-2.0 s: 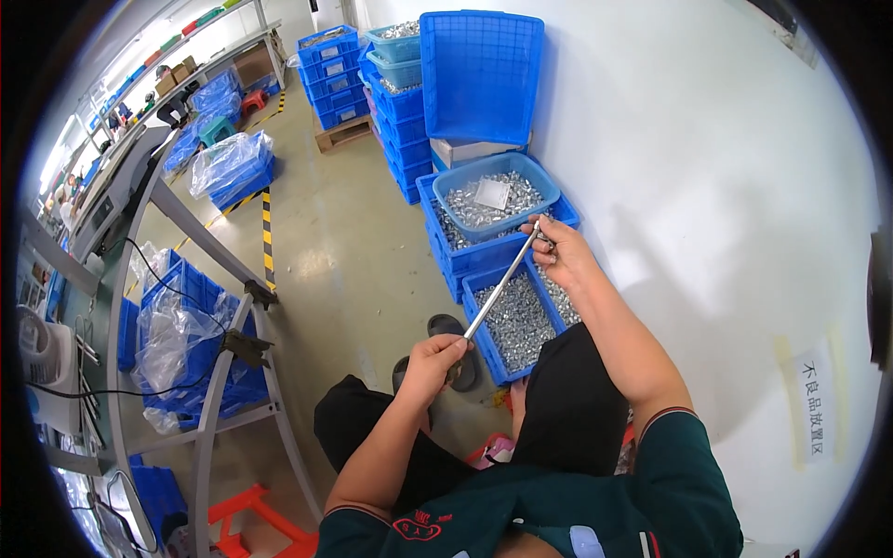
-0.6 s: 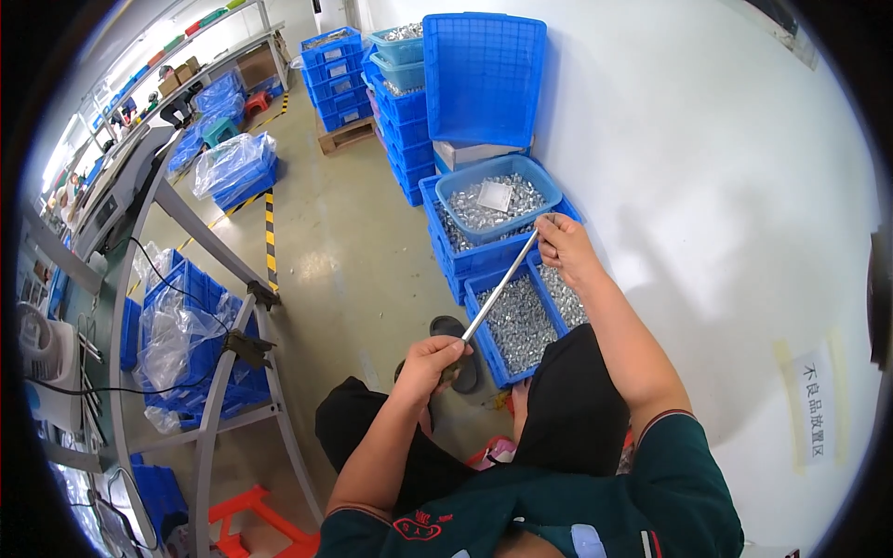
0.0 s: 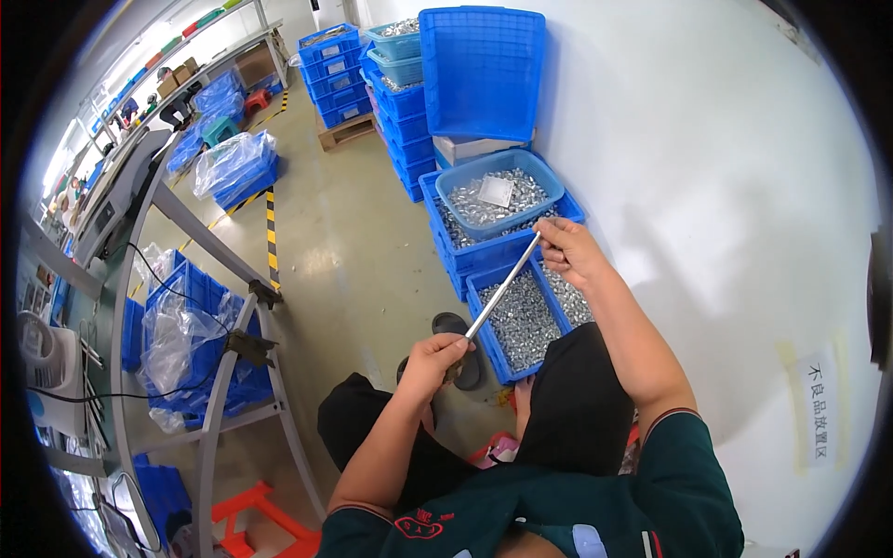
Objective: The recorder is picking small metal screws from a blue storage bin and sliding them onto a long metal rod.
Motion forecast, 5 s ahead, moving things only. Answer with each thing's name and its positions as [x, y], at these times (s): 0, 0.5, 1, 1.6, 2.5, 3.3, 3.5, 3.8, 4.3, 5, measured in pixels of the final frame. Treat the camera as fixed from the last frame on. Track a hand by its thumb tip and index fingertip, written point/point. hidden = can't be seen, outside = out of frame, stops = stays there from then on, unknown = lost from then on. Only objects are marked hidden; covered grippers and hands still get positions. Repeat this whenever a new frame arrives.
handful of small metal screws: [548, 232] [528, 275] [547, 252] [551, 242] [551, 249] [551, 232] [552, 240] [552, 235] [541, 260] [550, 241]
right hand: [542, 223]/[535, 231] [517, 256]/[508, 263] [541, 235]/[533, 243] [544, 224]/[540, 231] [545, 229]/[539, 242] [537, 219]/[547, 237] [546, 218]/[543, 231] [542, 229]/[542, 235] [533, 253]/[526, 257] [546, 216]/[543, 238]

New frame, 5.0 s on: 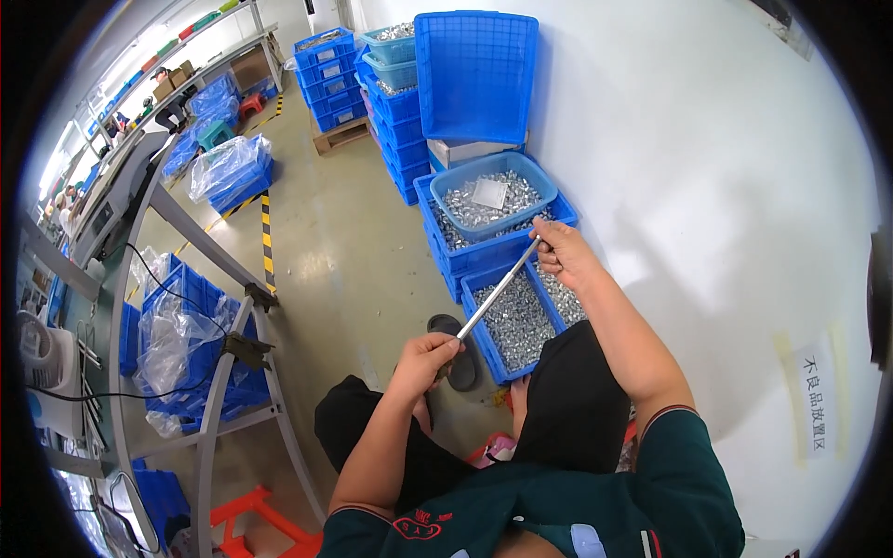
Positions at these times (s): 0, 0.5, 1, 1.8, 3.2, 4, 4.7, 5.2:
long metal rod: [500, 287] [499, 285] [482, 276] [489, 283] [494, 288] [480, 281] [493, 284] [496, 285]
handful of small metal screws: [544, 240] [542, 241] [535, 269] [539, 239] [548, 248] [523, 268] [542, 240] [546, 242]
right hand: [540, 215]/[537, 237] [534, 219]/[530, 240] [526, 252]/[523, 263] [540, 223]/[532, 236] [543, 230]/[525, 243] [520, 264]/[504, 262] [540, 219]/[531, 232] [543, 222]/[535, 236]

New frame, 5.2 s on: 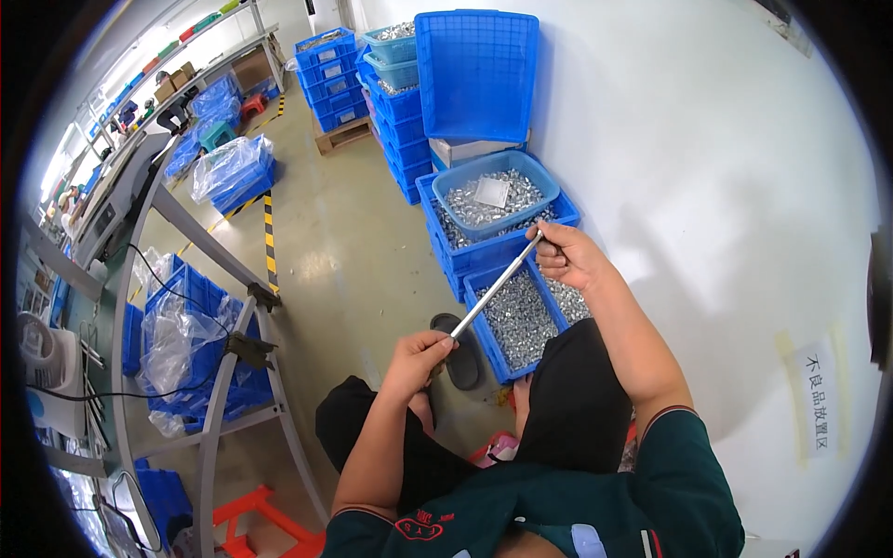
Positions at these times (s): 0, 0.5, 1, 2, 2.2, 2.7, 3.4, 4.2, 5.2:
long metal rod: [497, 285] [498, 278] [489, 279] [488, 287] [492, 282] [498, 284] [498, 287] [507, 295] [529, 281]
handful of small metal screws: [547, 241] [541, 235] [531, 253] [522, 241] [531, 234] [541, 230] [539, 236] [546, 246] hidden
left hand: [451, 341]/[455, 346] [453, 338]/[462, 344] [448, 335]/[455, 342] [450, 339]/[457, 346] [449, 341]/[456, 347] [450, 342]/[456, 347] [451, 344]/[457, 349] [463, 347]/[468, 354] [504, 321]/[509, 327]
right hand: [544, 221]/[536, 235] [542, 216]/[527, 223] [531, 244]/[519, 234] [527, 236]/[516, 229] [537, 227]/[522, 226] [547, 220]/[539, 222] [541, 224]/[534, 225] [551, 232]/[540, 249] [530, 312]/[523, 300]

